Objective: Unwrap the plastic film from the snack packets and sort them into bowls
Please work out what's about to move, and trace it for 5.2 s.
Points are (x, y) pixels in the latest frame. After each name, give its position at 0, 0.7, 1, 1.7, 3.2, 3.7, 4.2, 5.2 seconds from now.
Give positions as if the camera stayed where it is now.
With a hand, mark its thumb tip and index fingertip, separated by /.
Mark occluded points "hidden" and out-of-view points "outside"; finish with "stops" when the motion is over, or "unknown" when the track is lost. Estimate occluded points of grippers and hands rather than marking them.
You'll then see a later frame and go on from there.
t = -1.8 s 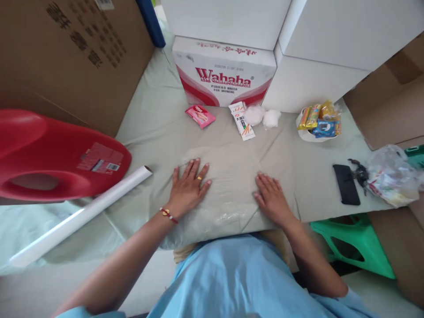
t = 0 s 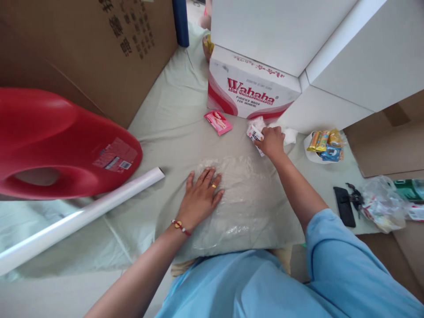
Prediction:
white snack packets: (256, 137) (291, 178) (254, 185) (234, 195) (228, 196) (227, 196) (238, 194) (238, 194)
clear plastic film sheet: (238, 196) (238, 196) (238, 196) (238, 196) (238, 196) (238, 196) (238, 196) (234, 179)
left hand: (222, 191)/(222, 176) (222, 190)/(223, 176) (222, 190)/(222, 175) (217, 188)/(221, 175) (209, 191)/(209, 173) (209, 191)/(209, 173) (201, 215)/(205, 192) (197, 204)/(205, 197)
right hand: (254, 141)/(260, 136) (291, 177)/(289, 176) (258, 188)/(252, 180) (236, 202)/(232, 185) (237, 200)/(231, 187) (231, 200)/(228, 188) (256, 217)/(250, 196) (261, 167)/(255, 160)

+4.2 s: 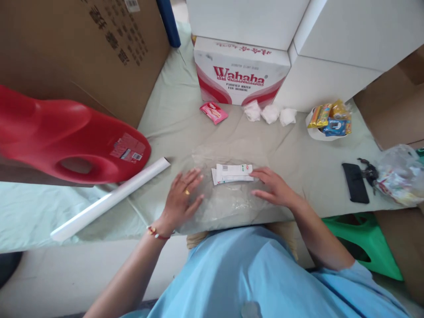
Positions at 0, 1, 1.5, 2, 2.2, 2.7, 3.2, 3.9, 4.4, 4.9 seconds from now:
white snack packets: (233, 173) (233, 173) (238, 174) (229, 174) (230, 174) (239, 171) (239, 172) (226, 165) (224, 168) (234, 167)
clear plastic film sheet: (231, 185) (228, 161) (223, 164) (224, 174) (233, 173) (246, 171) (245, 172) (227, 165) (223, 167) (233, 167)
left hand: (202, 194)/(204, 175) (195, 183)/(201, 176) (229, 178)/(235, 170) (186, 164)/(190, 162) (211, 161)/(204, 154) (227, 178)/(232, 176) (234, 186)/(238, 170) (233, 190)/(241, 175) (220, 185)/(216, 175) (225, 175)/(222, 167)
right hand: (252, 194)/(245, 176) (257, 149)/(252, 144) (233, 155)/(229, 156) (238, 180)/(223, 178) (237, 182)/(223, 178) (239, 185)/(229, 179) (262, 174)/(261, 173) (235, 164)/(233, 167) (230, 179)/(227, 166) (238, 163)/(233, 165)

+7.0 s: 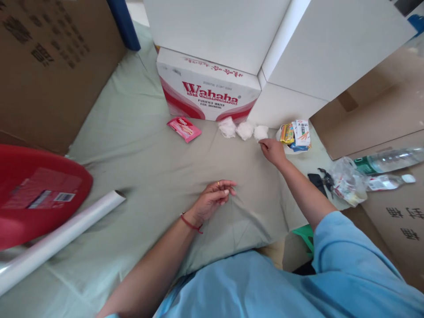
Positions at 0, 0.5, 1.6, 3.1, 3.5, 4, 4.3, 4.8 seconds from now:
clear plastic film sheet: (245, 131) (247, 129) (238, 188) (228, 177) (234, 177) (227, 191) (228, 192) (234, 199)
left hand: (230, 192)/(236, 185) (230, 192)/(233, 184) (230, 191)/(230, 189) (175, 163)/(188, 173) (186, 165)/(188, 171) (198, 172)/(189, 165) (226, 185)/(218, 192) (226, 196)/(227, 198)
right hand: (262, 145)/(257, 143) (246, 136)/(248, 139) (250, 180)/(249, 189) (264, 183)/(265, 184) (276, 183)/(276, 184) (254, 235)/(249, 241) (235, 245)/(231, 253) (244, 184)/(246, 176)

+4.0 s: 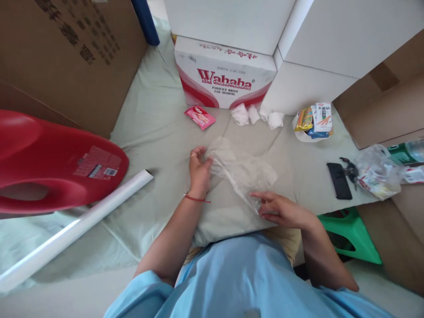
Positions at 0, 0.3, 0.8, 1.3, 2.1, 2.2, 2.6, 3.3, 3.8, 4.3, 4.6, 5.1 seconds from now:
pink snack packet: (200, 117) (200, 117) (200, 117) (200, 117) (200, 117) (200, 117) (200, 117) (200, 117) (200, 117) (224, 119) (241, 174) (251, 165)
clear plastic film sheet: (240, 174) (240, 175) (245, 183) (251, 181) (238, 174) (240, 174) (237, 180) stops
left hand: (213, 156)/(204, 150) (239, 168)/(231, 175) (239, 180)/(240, 182) (242, 178)/(240, 179) (211, 179)/(220, 172) (218, 188)/(227, 193) (193, 182)/(199, 186) (229, 177)/(228, 162) (227, 177)/(219, 159) (224, 174)/(219, 158) (219, 172)/(218, 159) (220, 172)/(218, 158)
right hand: (265, 217)/(261, 222) (247, 224)/(243, 231) (257, 169)/(259, 163) (254, 177)/(251, 170) (265, 175)/(262, 179) (265, 175)/(262, 179) (292, 174)/(292, 171) (255, 162)/(255, 150) (224, 131)/(222, 128) (231, 116)/(228, 121) (244, 165)/(241, 168) (252, 173)/(247, 160)

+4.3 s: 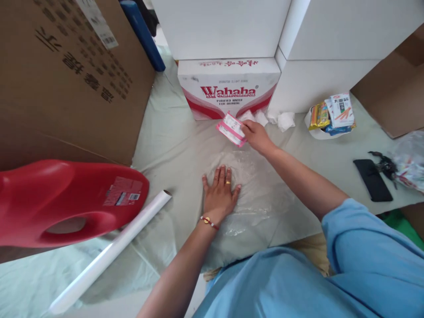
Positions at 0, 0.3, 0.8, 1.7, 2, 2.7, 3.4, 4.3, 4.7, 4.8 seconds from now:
pink snack packet: (233, 130) (256, 184) (266, 174) (258, 184) (258, 184) (262, 183) (258, 185) (261, 185) (254, 181) (250, 180)
clear plastic film sheet: (248, 190) (248, 190) (248, 190) (254, 187) (252, 181) (238, 170) (248, 184) (267, 183) (258, 179) (250, 180)
left hand: (239, 186)/(232, 169) (233, 183)/(231, 170) (234, 184)/(231, 169) (222, 223)/(226, 222) (218, 186)/(218, 185) (250, 191)/(258, 182) (227, 178)/(221, 176) (261, 199)/(267, 187) (259, 201)/(270, 191) (257, 203)/(266, 198)
right hand: (239, 126)/(236, 131) (258, 175)/(255, 177) (268, 182)/(261, 168) (291, 209)/(283, 208) (287, 180)/(282, 181) (250, 160)/(247, 159) (263, 196)/(251, 194) (280, 181)/(279, 177) (261, 176)/(257, 176) (250, 180)/(246, 182)

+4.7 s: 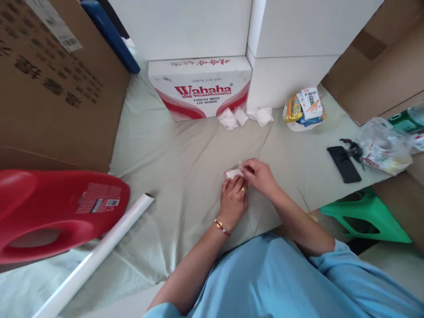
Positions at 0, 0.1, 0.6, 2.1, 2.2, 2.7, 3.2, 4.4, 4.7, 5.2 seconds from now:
pink snack packet: (235, 175) (231, 174) (235, 173) (269, 137) stops
clear plastic film sheet: (238, 172) (231, 174) (235, 173) (269, 137) stops
crumpled plastic film wad: (228, 119) (228, 119) (228, 119) (228, 119) (228, 119) (226, 125) (236, 177) (199, 170) (209, 163) (220, 167)
crumpled plastic film piece: hidden hidden hidden hidden hidden hidden (187, 149) (187, 151) (228, 118) (228, 118)
left hand: (242, 194)/(252, 183) (240, 196)/(249, 190) (217, 182)/(218, 183) (235, 179)/(232, 176) (235, 179)/(232, 175) (224, 175)/(228, 175) (223, 177)/(217, 173) (195, 179)/(192, 177) (209, 172)/(205, 171) (221, 174)/(221, 178)
right hand: (241, 170)/(238, 170) (232, 175)/(228, 177) (227, 193)/(222, 178) (273, 132)/(271, 132) (267, 126)/(265, 125) (229, 121)/(229, 123) (248, 166)/(250, 167) (203, 158)/(201, 159) (242, 143)/(240, 143) (229, 179)/(231, 179)

